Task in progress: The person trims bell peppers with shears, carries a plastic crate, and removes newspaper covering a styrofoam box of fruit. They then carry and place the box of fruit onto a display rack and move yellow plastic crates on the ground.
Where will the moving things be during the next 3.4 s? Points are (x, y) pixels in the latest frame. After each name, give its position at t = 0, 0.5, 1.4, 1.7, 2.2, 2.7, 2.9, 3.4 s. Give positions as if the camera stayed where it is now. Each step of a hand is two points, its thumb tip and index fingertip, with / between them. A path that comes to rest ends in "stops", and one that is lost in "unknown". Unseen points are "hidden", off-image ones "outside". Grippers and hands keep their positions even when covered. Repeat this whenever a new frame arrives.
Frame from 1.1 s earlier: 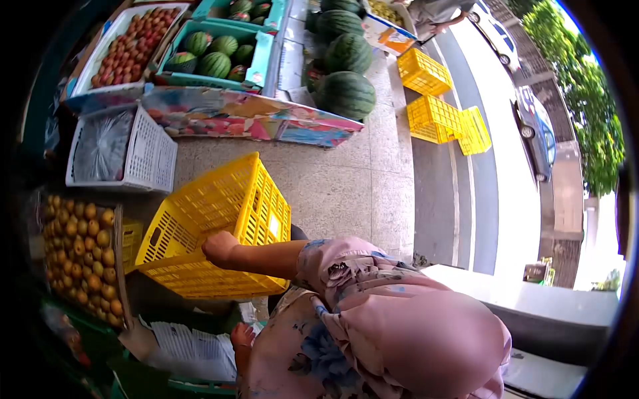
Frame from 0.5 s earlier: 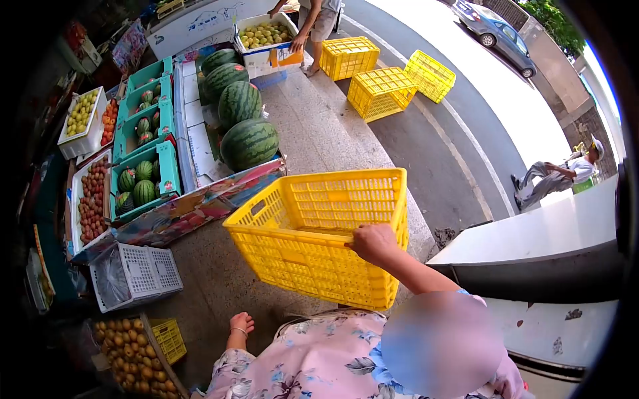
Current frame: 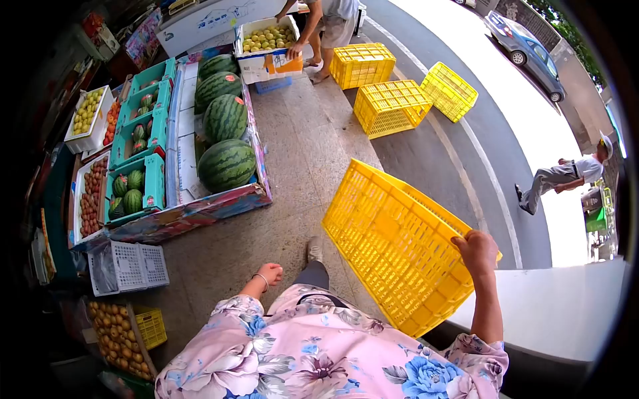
yellow plastic crate: (407, 247) (465, 175) (503, 167) (501, 154) (498, 142) (494, 134) (492, 130) hidden
left hand: (282, 269)/(282, 268) (316, 181)/(316, 182) (420, 149)/(419, 152) unknown
right hand: (457, 241)/(468, 245) (524, 194)/(527, 202) (534, 178)/(538, 186) unknown

